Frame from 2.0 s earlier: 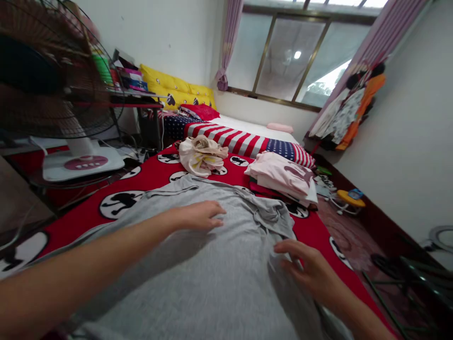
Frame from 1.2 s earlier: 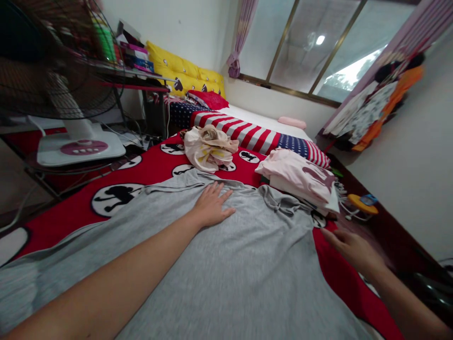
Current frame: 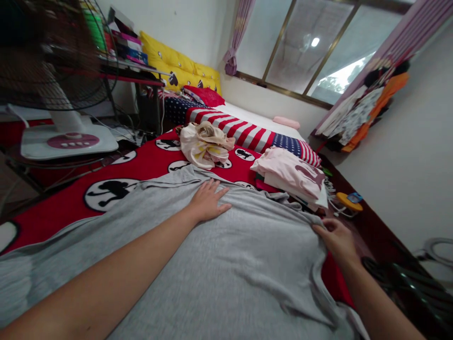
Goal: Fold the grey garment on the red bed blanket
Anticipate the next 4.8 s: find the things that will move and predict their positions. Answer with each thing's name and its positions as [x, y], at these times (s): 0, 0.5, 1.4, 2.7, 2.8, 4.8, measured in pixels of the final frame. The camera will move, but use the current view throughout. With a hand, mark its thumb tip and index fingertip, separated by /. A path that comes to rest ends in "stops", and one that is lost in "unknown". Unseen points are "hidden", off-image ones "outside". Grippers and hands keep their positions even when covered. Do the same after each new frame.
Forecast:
grey T-shirt: [212, 249] [209, 244] [213, 233] [199, 248] [198, 252] [210, 221]
left hand: [230, 205]/[228, 189] [228, 196]/[226, 185] unknown
right hand: [313, 226]/[316, 226] [277, 202]/[285, 194] [283, 191]/[289, 192] unknown

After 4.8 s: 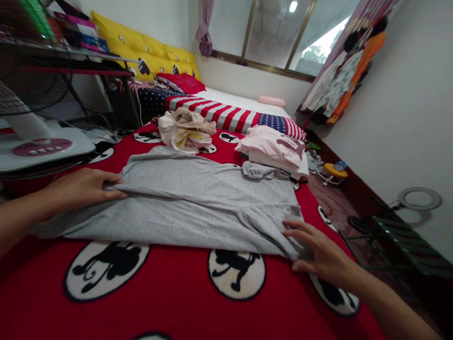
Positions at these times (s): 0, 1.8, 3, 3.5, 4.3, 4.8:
grey T-shirt: [198, 201] [201, 214] [197, 209] [196, 211] [197, 211] [195, 208]
right hand: [292, 260]/[284, 237] [314, 201]/[318, 207] [244, 198]/[242, 194] [216, 207]/[213, 205] [211, 204]/[211, 200] [205, 213]/[202, 214]

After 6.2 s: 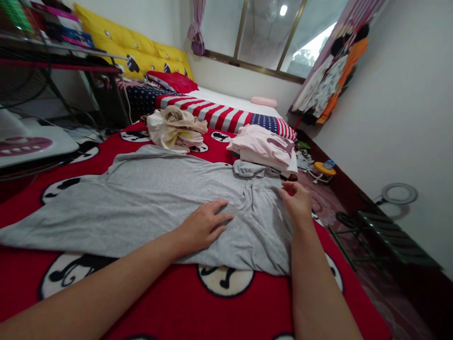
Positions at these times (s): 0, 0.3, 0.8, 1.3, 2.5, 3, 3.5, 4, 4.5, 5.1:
grey T-shirt: [184, 206] [183, 206] [182, 206] [183, 206] [186, 208] [187, 214] [186, 222] [196, 222] [204, 223] [200, 223]
left hand: [223, 228]/[233, 219] [223, 227]/[231, 212] [230, 263]/[231, 253] [219, 262]/[226, 270] [212, 218]/[215, 211] [212, 219]/[215, 211] [212, 220]/[215, 211] [207, 204]/[211, 203] [162, 154]/[169, 150] [140, 140]/[141, 139]
right hand: [279, 189]/[280, 185] [277, 193]/[284, 186] [295, 236]/[298, 241] [334, 255]/[336, 253] [246, 175]/[249, 167] [291, 139]/[285, 140] unknown

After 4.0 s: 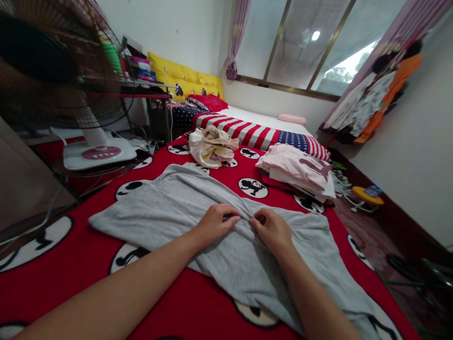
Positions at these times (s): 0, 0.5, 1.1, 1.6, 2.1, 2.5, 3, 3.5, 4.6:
left hand: [239, 220]/[243, 220] [201, 167]/[206, 164] [186, 155]/[187, 153] [150, 180]/[151, 181] [143, 185]/[149, 187] [144, 177]/[145, 177] [168, 196]/[180, 200] [227, 237]/[232, 239] [245, 224]/[243, 226]
right hand: [252, 219]/[256, 219] [254, 220]/[255, 222] [260, 216]/[257, 216] [248, 233]/[247, 219] [261, 224]/[263, 220] [269, 226]/[272, 228] [258, 242]/[257, 241] [337, 297]/[327, 275] [344, 265]/[338, 267]

